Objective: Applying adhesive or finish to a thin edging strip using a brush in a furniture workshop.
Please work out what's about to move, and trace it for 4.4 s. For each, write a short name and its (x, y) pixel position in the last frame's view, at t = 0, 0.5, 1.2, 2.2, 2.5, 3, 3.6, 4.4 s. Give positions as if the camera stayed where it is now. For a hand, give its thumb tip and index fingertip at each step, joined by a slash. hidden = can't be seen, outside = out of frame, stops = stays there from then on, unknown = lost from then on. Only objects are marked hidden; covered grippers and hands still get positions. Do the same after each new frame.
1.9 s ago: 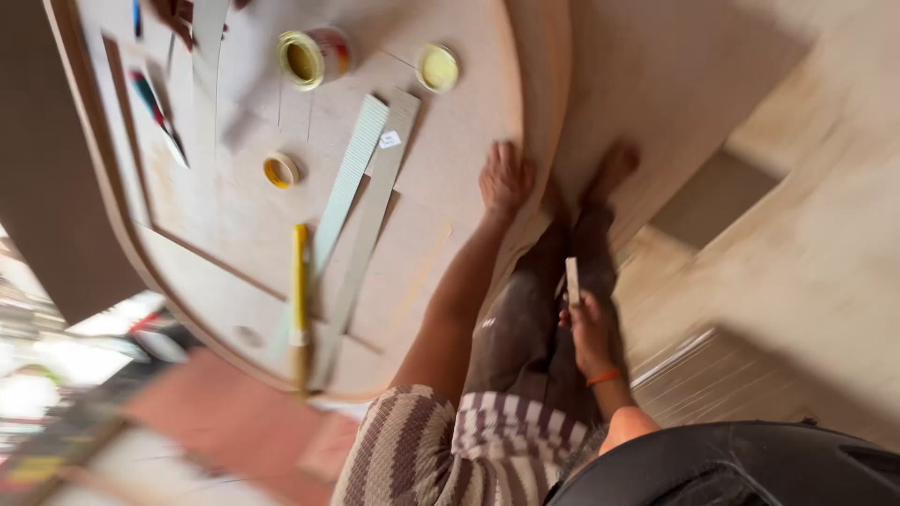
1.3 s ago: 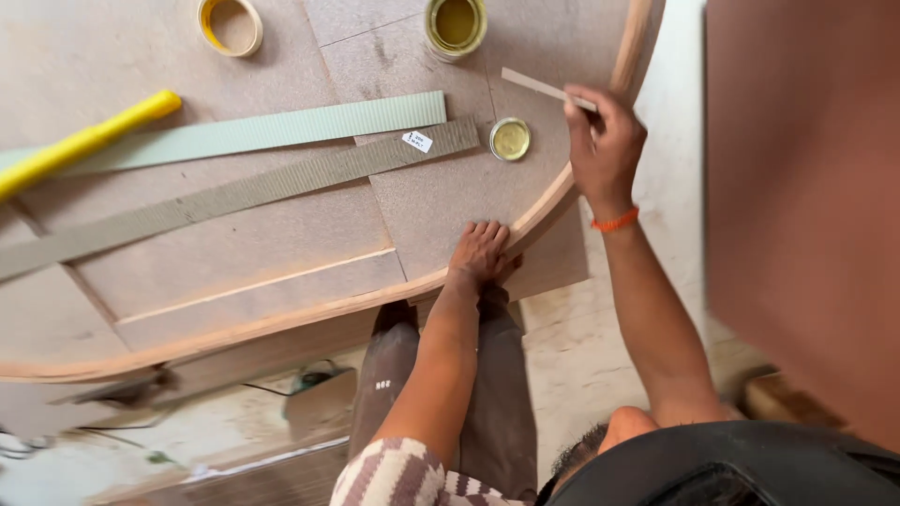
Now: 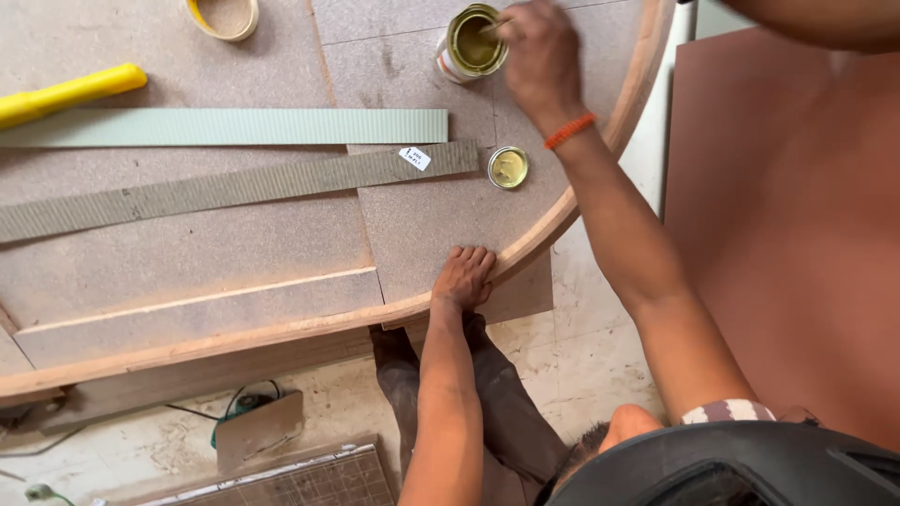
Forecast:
flat wooden glue applicator stick: (491, 29) (496, 24) (507, 40) (510, 81) (499, 75) (507, 72) (500, 64) (505, 85)
right hand: (499, 24)/(505, 25) (496, 23)/(505, 25) (523, 29)/(520, 29) (527, 105)/(531, 102) (518, 103)/(519, 103) (517, 91)/(520, 86) (516, 84)/(520, 75) (507, 94)/(508, 84)

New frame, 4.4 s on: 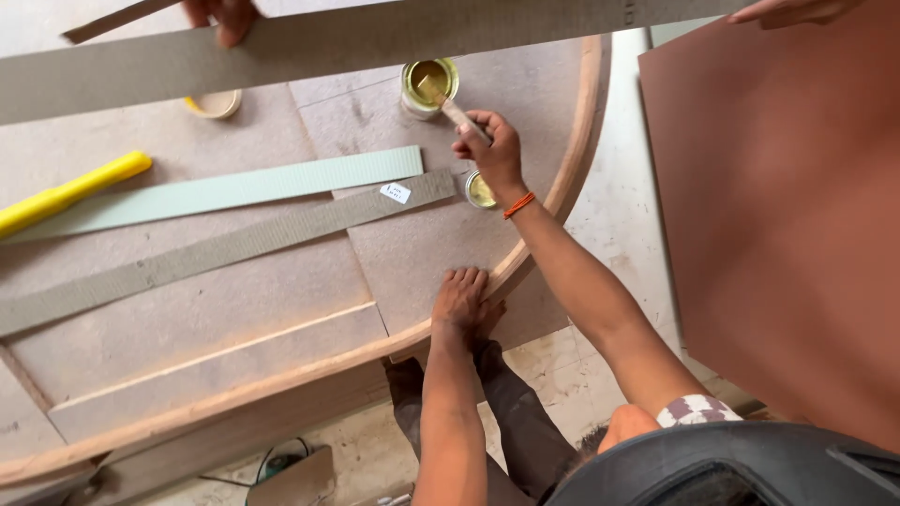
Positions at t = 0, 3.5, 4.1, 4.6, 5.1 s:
flat wooden glue applicator stick: (461, 118) (451, 102) (459, 89) (453, 118) (330, 311)
ribbed grey edging strip: (366, 39) hidden hidden outside (312, 396)
right hand: (464, 125)/(465, 117) (456, 121)/(469, 99) (469, 112)/(471, 87) (461, 133)/(454, 122) (345, 320)/(336, 312)

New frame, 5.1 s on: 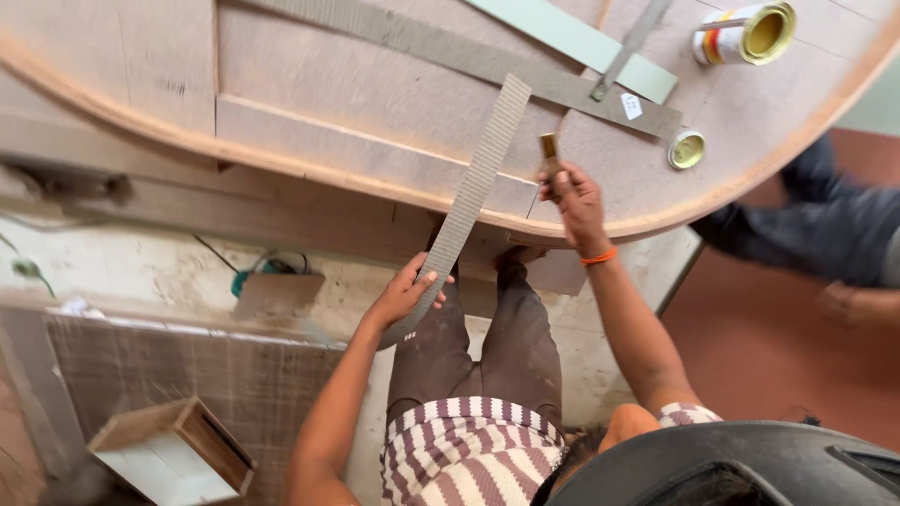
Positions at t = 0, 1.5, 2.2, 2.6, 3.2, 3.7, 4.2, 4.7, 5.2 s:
flat wooden glue applicator stick: (551, 157) (468, 182) (507, 140) (489, 145) (648, 183) outside outside outside outside
ribbed grey edging strip: (461, 218) (456, 232) (465, 226) (470, 225) (595, 260) (891, 334) outside outside outside
left hand: (433, 274)/(442, 261) (454, 265)/(456, 237) (455, 265)/(455, 230) (460, 268)/(460, 230) (582, 312)/(584, 272) (867, 393)/(862, 336) outside outside outside
right hand: (564, 173)/(551, 162) (490, 218)/(481, 185) (531, 166)/(520, 144) (517, 174)/(502, 150) (666, 213)/(666, 188) outside outside outside outside

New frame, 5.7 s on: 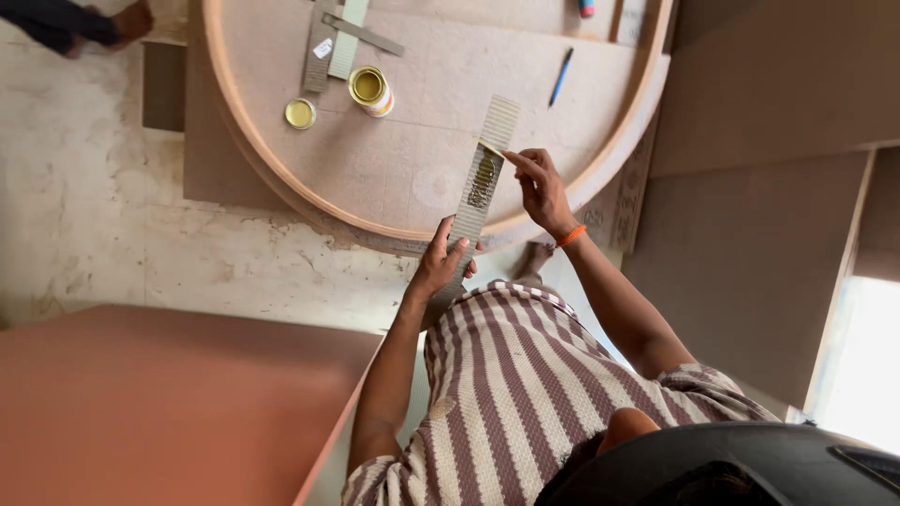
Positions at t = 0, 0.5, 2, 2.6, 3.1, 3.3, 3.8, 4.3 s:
flat wooden glue applicator stick: (496, 150) (475, 165) (483, 199) (503, 189) (496, 165) (502, 154) (518, 95) (478, 179)
left hand: (466, 238)/(467, 218) (465, 234)/(464, 211) (467, 235)/(464, 210) (463, 238)/(463, 212) (468, 250)/(470, 219) (468, 258)/(472, 226) (468, 261)/(472, 230) (461, 255)/(463, 225)
right hand: (522, 172)/(506, 152) (501, 179)/(481, 166) (503, 213)/(487, 199) (525, 207)/(516, 189) (524, 173)/(520, 167) (529, 161)/(525, 157) (545, 108)/(543, 105) (510, 186)/(505, 183)

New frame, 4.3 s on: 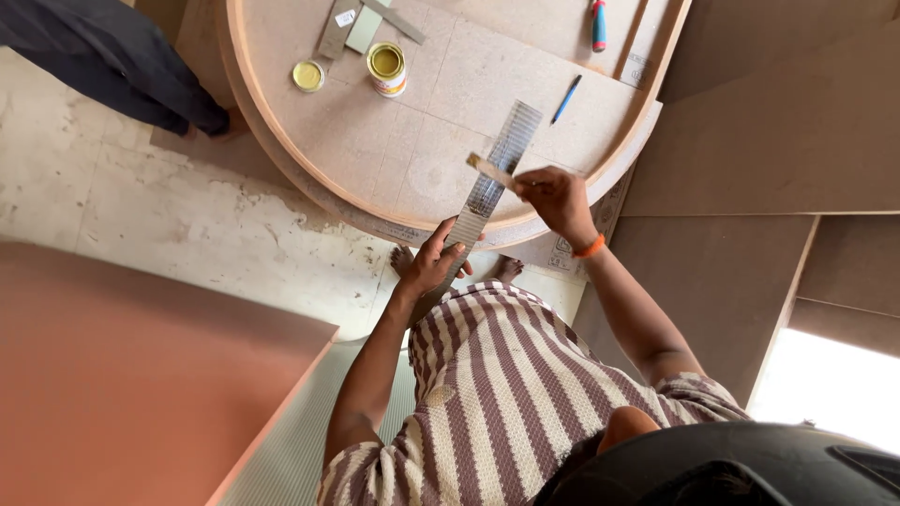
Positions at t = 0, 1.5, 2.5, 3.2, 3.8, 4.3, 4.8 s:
flat wooden glue applicator stick: (494, 171) (557, 116) (536, 146) (500, 181) (540, 184) (544, 200) (565, 197)
ribbed grey edging strip: (471, 221) (469, 216) (473, 216) (483, 206) (513, 196) (537, 212) (555, 230)
left hand: (463, 244)/(467, 215) (463, 237)/(466, 215) (466, 237)/(469, 213) (481, 227)/(482, 194) (519, 209)/(516, 186) (532, 240)/(519, 218) (537, 268)/(535, 271)
right hand: (524, 184)/(519, 180) (582, 141)/(571, 140) (547, 160)/(552, 154) (516, 189)/(510, 183) (553, 208)/(551, 195) (561, 216)/(556, 208) (575, 214)/(575, 208)

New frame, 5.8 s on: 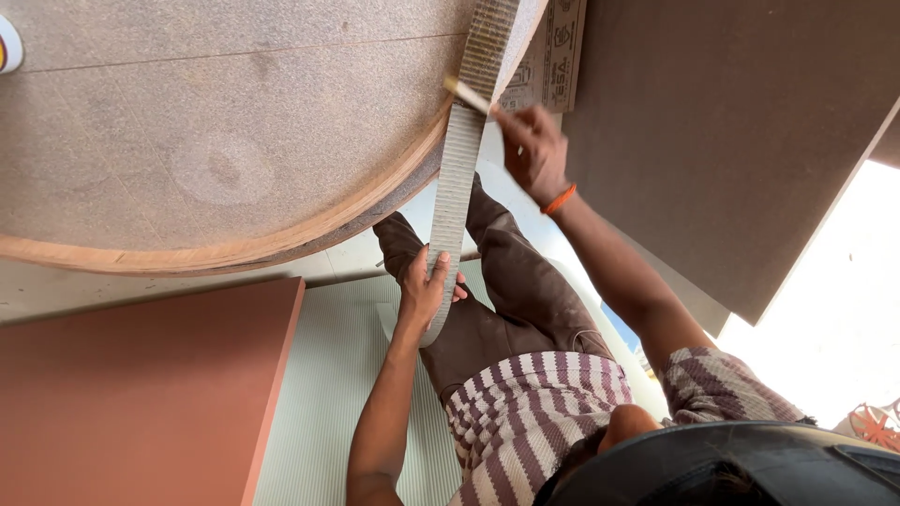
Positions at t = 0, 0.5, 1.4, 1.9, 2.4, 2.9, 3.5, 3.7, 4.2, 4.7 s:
flat wooden glue applicator stick: (471, 97) (465, 122) (458, 115) (472, 114) (483, 129) (506, 165) (521, 122) (505, 59) (479, 150) (499, 144)
right hand: (506, 122)/(496, 109) (496, 150)/(486, 135) (493, 134)/(482, 121) (495, 135)/(491, 119) (502, 163)/(496, 143) (523, 194)/(519, 178) (538, 154)/(536, 143) (542, 88)/(532, 70) (508, 157)/(496, 146) (528, 158)/(519, 146)

